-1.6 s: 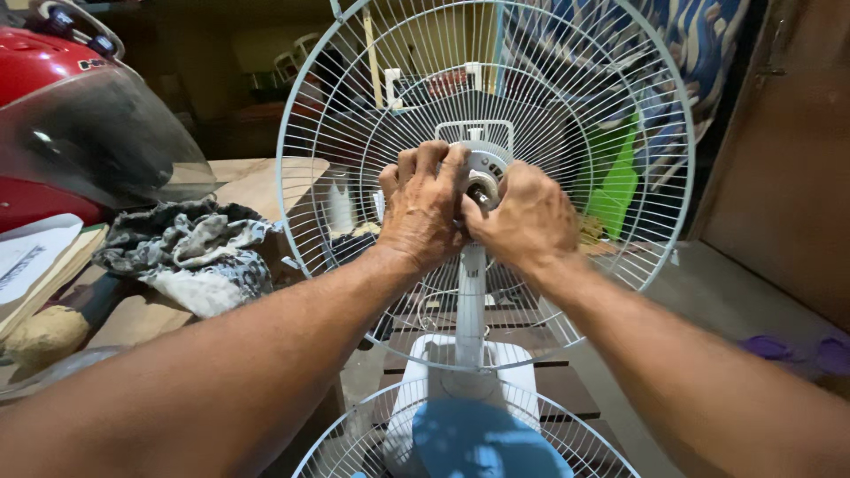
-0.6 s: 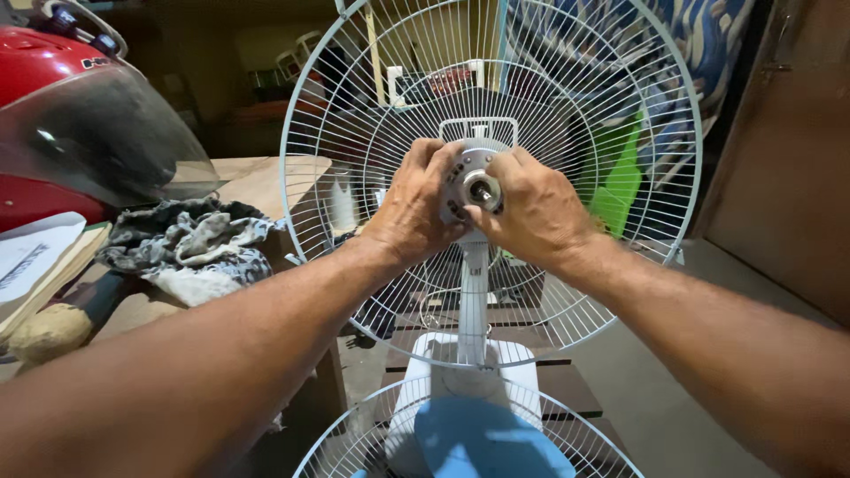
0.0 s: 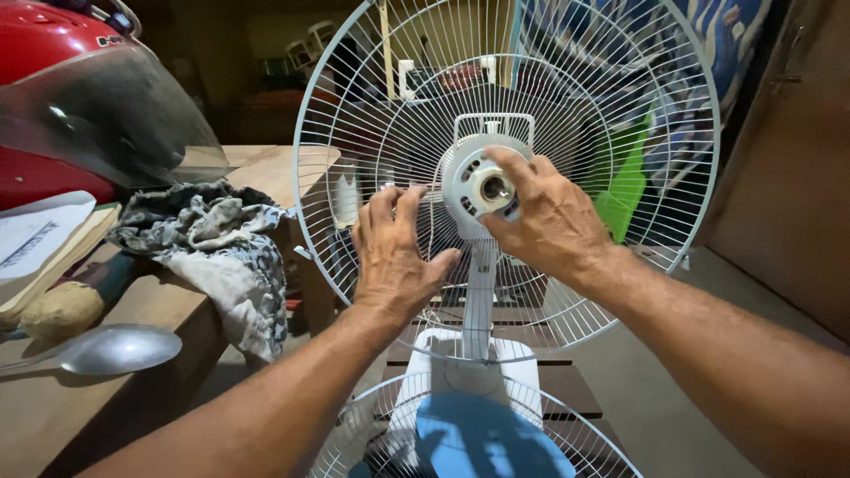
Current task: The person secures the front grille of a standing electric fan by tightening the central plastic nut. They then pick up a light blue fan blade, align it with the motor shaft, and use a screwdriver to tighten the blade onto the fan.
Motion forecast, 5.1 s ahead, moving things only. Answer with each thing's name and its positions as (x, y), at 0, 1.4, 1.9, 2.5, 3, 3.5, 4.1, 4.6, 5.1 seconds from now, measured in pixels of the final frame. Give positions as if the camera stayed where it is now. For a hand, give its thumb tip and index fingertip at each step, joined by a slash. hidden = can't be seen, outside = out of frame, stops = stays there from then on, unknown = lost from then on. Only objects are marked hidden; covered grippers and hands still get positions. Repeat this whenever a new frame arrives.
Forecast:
left hand: (457, 260)/(422, 189) (501, 232)/(468, 144) (499, 227)/(468, 142) (487, 231)/(460, 141) (490, 227)/(458, 142) (484, 226)/(452, 146) (488, 232)/(456, 153) (467, 238)/(451, 154) (469, 239)/(452, 137)
right hand: (487, 219)/(497, 159) (497, 212)/(489, 161) (473, 195)/(508, 164) (480, 195)/(518, 181) (489, 207)/(509, 158) (474, 193)/(519, 174) (489, 220)/(517, 178) (482, 214)/(512, 175) (477, 199)/(520, 188)

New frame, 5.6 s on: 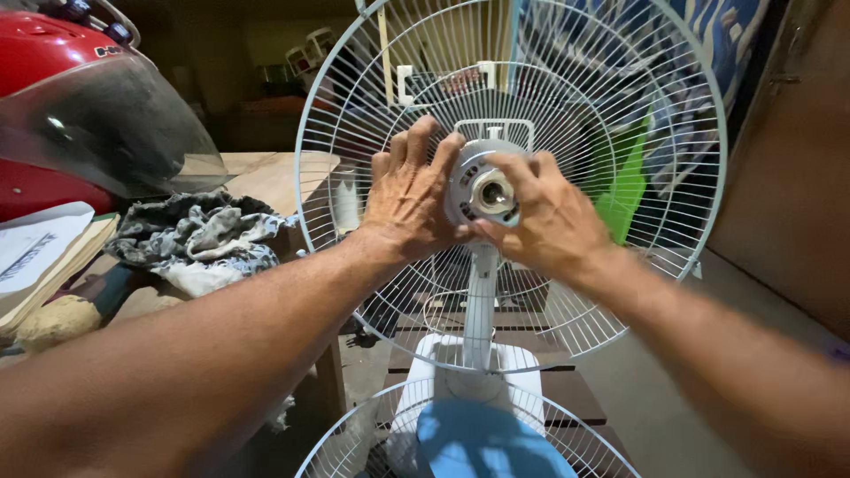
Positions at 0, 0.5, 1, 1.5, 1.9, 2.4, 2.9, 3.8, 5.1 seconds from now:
left hand: (468, 248)/(456, 138) (469, 248)/(457, 136) (468, 246)/(456, 139) (469, 238)/(459, 139) (472, 241)/(458, 141) (465, 236)/(457, 143) (468, 233)/(459, 146) (475, 244)/(461, 148) (479, 243)/(462, 154)
right hand: (480, 230)/(493, 165) (514, 218)/(488, 172) (486, 229)/(523, 193) (492, 228)/(521, 178) (495, 220)/(486, 170) (498, 219)/(499, 179) (485, 213)/(501, 184) (492, 223)/(485, 184) (492, 217)/(477, 183)

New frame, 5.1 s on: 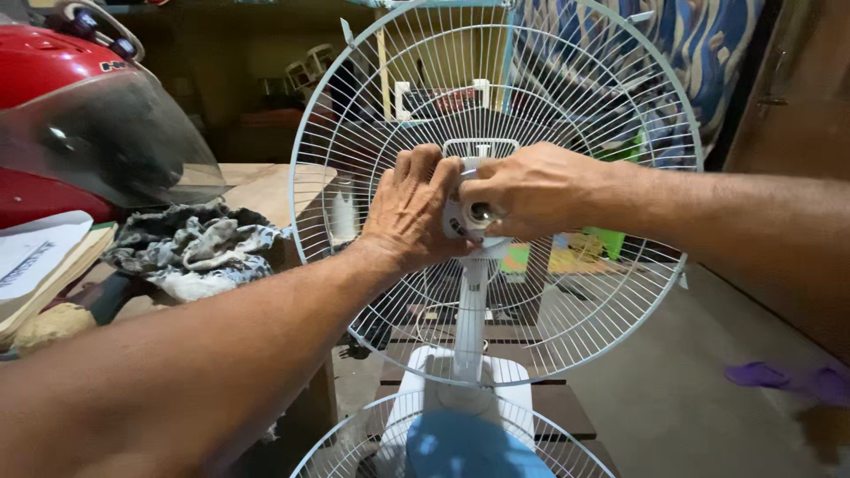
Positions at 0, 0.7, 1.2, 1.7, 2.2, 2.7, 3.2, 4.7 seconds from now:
left hand: (472, 256)/(456, 171) (471, 251)/(462, 163) (476, 260)/(460, 168) (475, 256)/(460, 165) (465, 244)/(460, 162) (476, 254)/(462, 159) (474, 257)/(463, 160) (515, 231)/(466, 194)
right hand: (484, 232)/(470, 198) (473, 199)/(504, 198) (483, 241)/(473, 184) (473, 233)/(485, 199) (468, 204)/(503, 203) (488, 237)/(465, 187) (479, 229)/(483, 201) (506, 327)/(522, 310)

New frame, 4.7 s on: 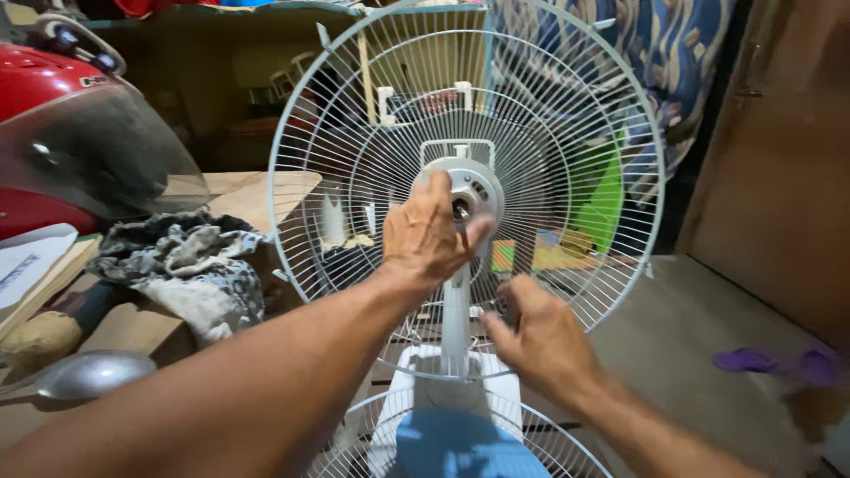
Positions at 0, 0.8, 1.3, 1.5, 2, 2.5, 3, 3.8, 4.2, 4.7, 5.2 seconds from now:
left hand: (491, 223)/(442, 190) (489, 211)/(440, 217) (485, 221)/(434, 232) (479, 221)/(433, 232) (468, 223)/(470, 245) (418, 198)/(410, 224) (366, 255)/(349, 259) (297, 226)/(272, 215) (284, 220)/(281, 226) stops
right hand: (486, 317)/(502, 300) (486, 387)/(481, 346) (503, 411)/(476, 360) (504, 406)/(471, 361) (514, 212)/(511, 257) (466, 161)/(468, 221) (461, 179)/(462, 222) (467, 180)/(455, 212) (455, 180)/(486, 198) (456, 174)/(486, 194) (457, 167)/(478, 192)

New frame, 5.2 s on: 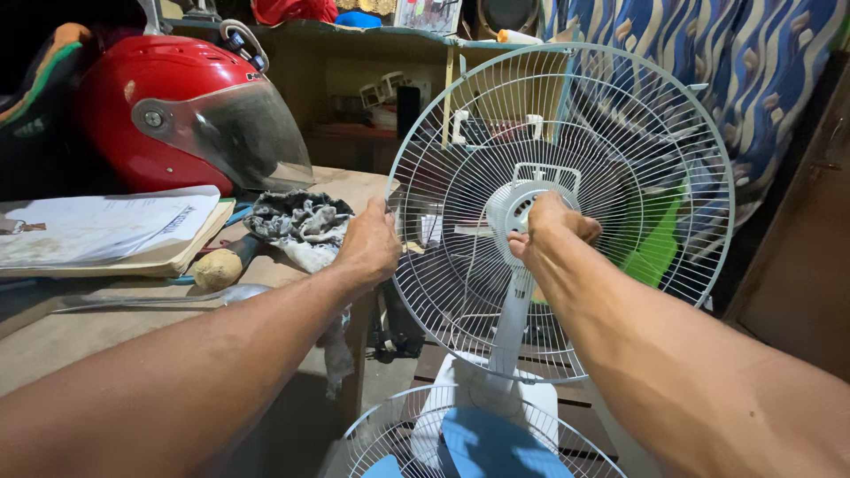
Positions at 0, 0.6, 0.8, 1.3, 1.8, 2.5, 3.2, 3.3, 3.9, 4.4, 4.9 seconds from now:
light blue fan blade: (486, 457) (486, 457) (486, 457) (486, 457) (486, 457) outside (510, 461) (537, 438) (565, 421) (554, 430) (602, 422)
left hand: (391, 213)/(387, 214) (390, 220)/(384, 219) (387, 224)/(382, 222) (387, 220)/(384, 219) (382, 239)/(379, 223) (387, 246)/(376, 222) (394, 252)/(376, 219) (395, 250)/(376, 217) (392, 248)/(368, 215) (399, 251)/(372, 221) (458, 284)/(398, 235)
right hand: (543, 192)/(555, 217) (532, 213)/(539, 235) (522, 248)/(559, 239) (536, 275)/(563, 262) (521, 454)/(535, 430) outside outside/(520, 442) outside/(530, 473) (595, 413)/outside (598, 418)/(576, 455) (678, 445)/(610, 440)

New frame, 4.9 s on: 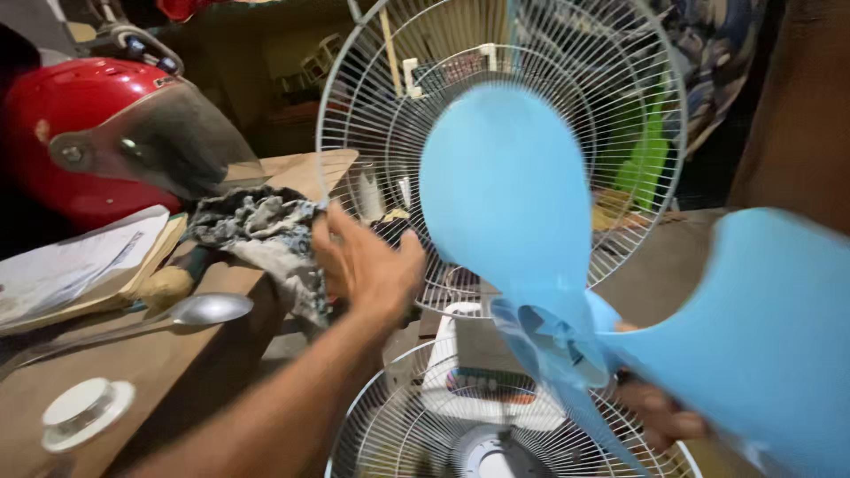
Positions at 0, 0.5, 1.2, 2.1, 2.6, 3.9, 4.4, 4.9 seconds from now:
light blue fan blade: (560, 343) (580, 317) (494, 343) (398, 364) (407, 383) (449, 352) (546, 314) (512, 280)
left hand: (407, 242)/(335, 208) (419, 417)/(400, 410) (514, 377)/(461, 370) (377, 332)/(439, 325) (374, 349)/(438, 339) (398, 324)/(457, 311) (525, 325)/(512, 348) (511, 311)/(507, 323)
right hand: (641, 346)/(580, 356) (595, 364)/(616, 290) (544, 365)/(574, 331) outside/(466, 406) (504, 396)/(487, 338) (489, 393)/(494, 354) (539, 374)/(544, 360) (561, 365)/(565, 331)

